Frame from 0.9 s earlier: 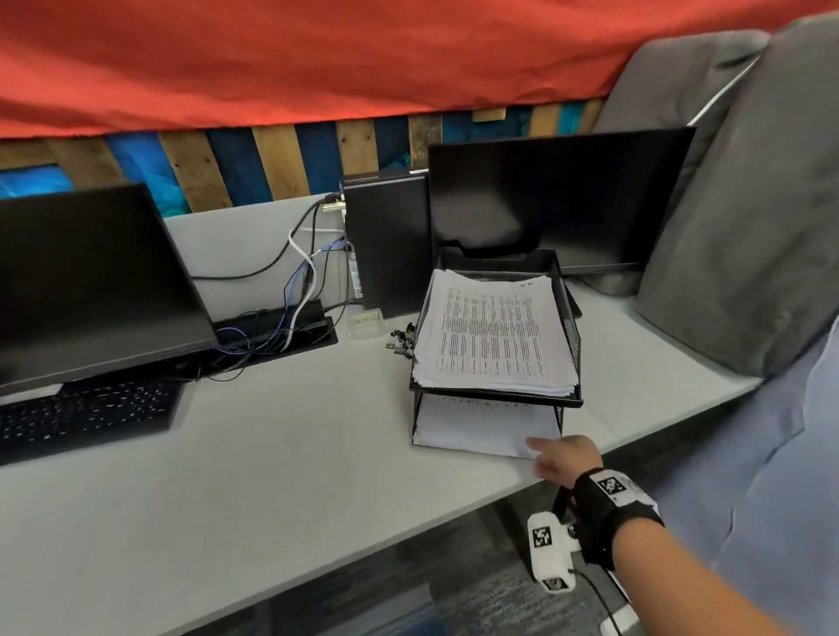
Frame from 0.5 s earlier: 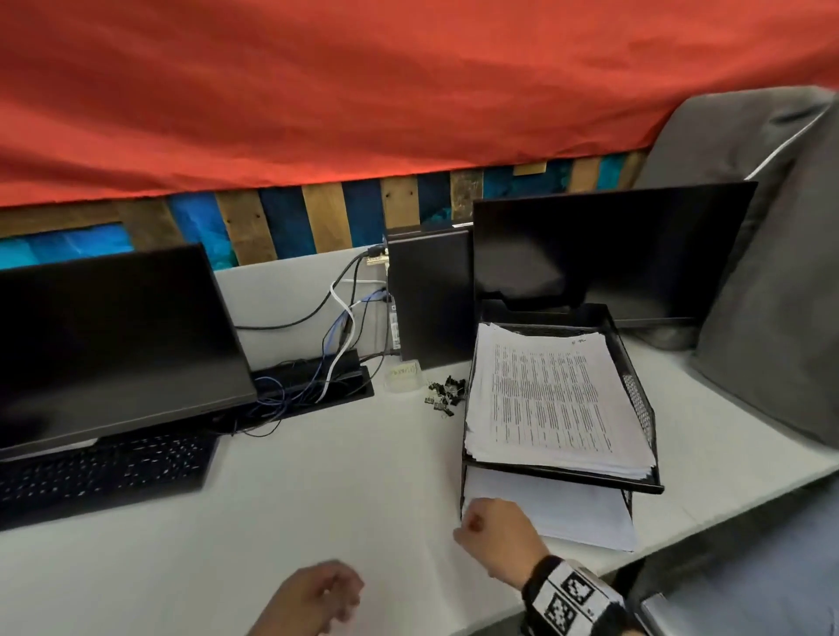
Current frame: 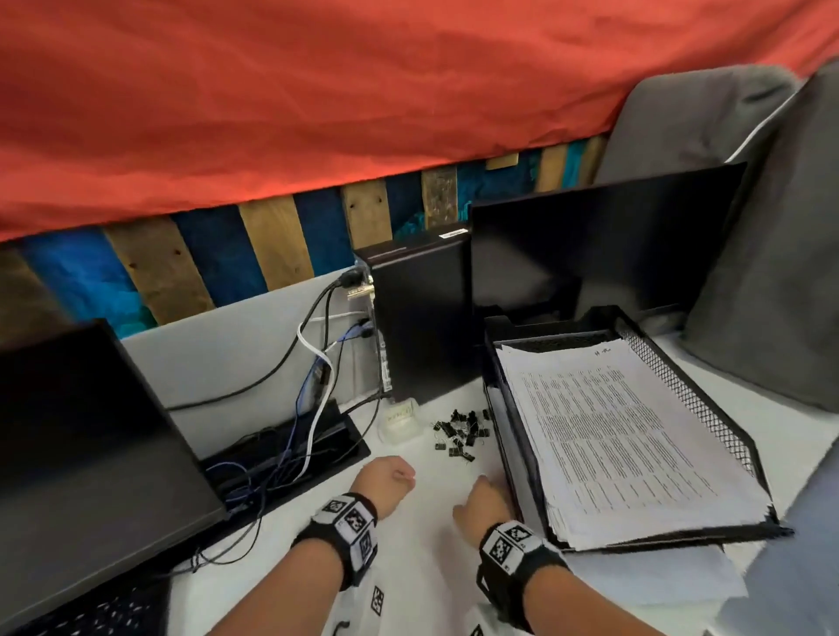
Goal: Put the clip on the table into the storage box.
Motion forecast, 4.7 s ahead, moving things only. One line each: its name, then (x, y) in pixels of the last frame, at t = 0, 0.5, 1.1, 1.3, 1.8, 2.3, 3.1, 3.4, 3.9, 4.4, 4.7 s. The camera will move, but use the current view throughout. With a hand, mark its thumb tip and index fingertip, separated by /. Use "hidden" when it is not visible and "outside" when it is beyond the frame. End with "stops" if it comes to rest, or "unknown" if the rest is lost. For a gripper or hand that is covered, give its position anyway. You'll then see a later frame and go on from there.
small black binder clip: hidden hidden (435, 419) (419, 408) (397, 424) hidden hidden hidden hidden hidden hidden
left hand: (407, 483)/(419, 483) (434, 439)/(441, 428) (405, 409)/(404, 416) (391, 402)/(394, 410) (450, 438)/(460, 434) (403, 403)/(409, 401) (444, 438)/(447, 441) (426, 450)/(421, 455) (426, 410)/(429, 399) (425, 442)/(428, 443) (437, 445)/(444, 428)
right hand: (459, 509)/(472, 493) (463, 452)/(480, 442) (447, 420)/(434, 417) (421, 410)/(413, 403) (468, 424)/(471, 413) (451, 411)/(453, 407) (470, 441)/(467, 441) (459, 430)/(456, 427) (470, 423)/(473, 409) (472, 437)/(483, 426) (474, 414)/(476, 410)

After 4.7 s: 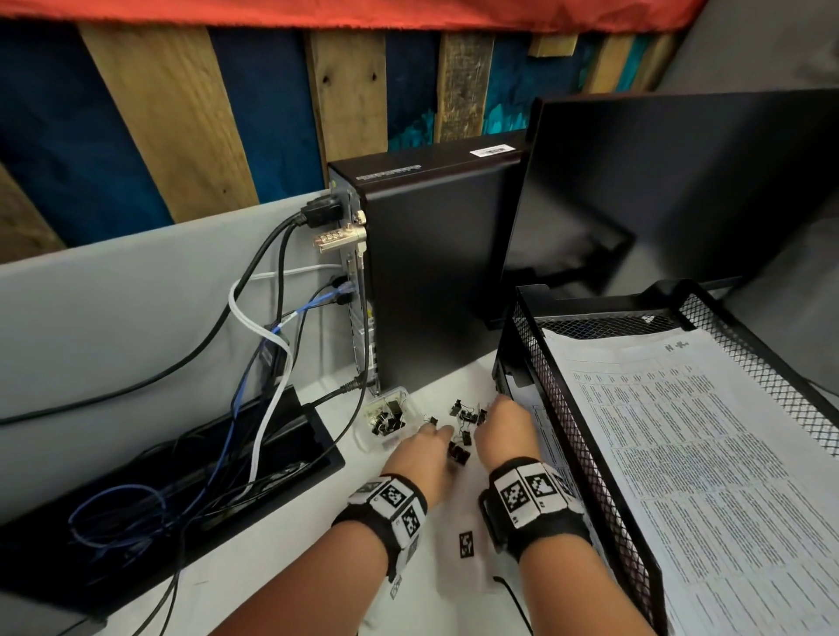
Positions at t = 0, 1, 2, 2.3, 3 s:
small black binder clip: hidden (470, 420) (400, 397) hidden hidden
left hand: (439, 460)/(446, 433) (414, 402)/(414, 391) (388, 402)/(387, 385) (439, 417)/(448, 395) (428, 414)/(433, 405)
right hand: (494, 422)/(494, 413) (491, 432)/(479, 408) (427, 391)/(412, 386) (474, 437)/(483, 416) (483, 440)/(488, 436)

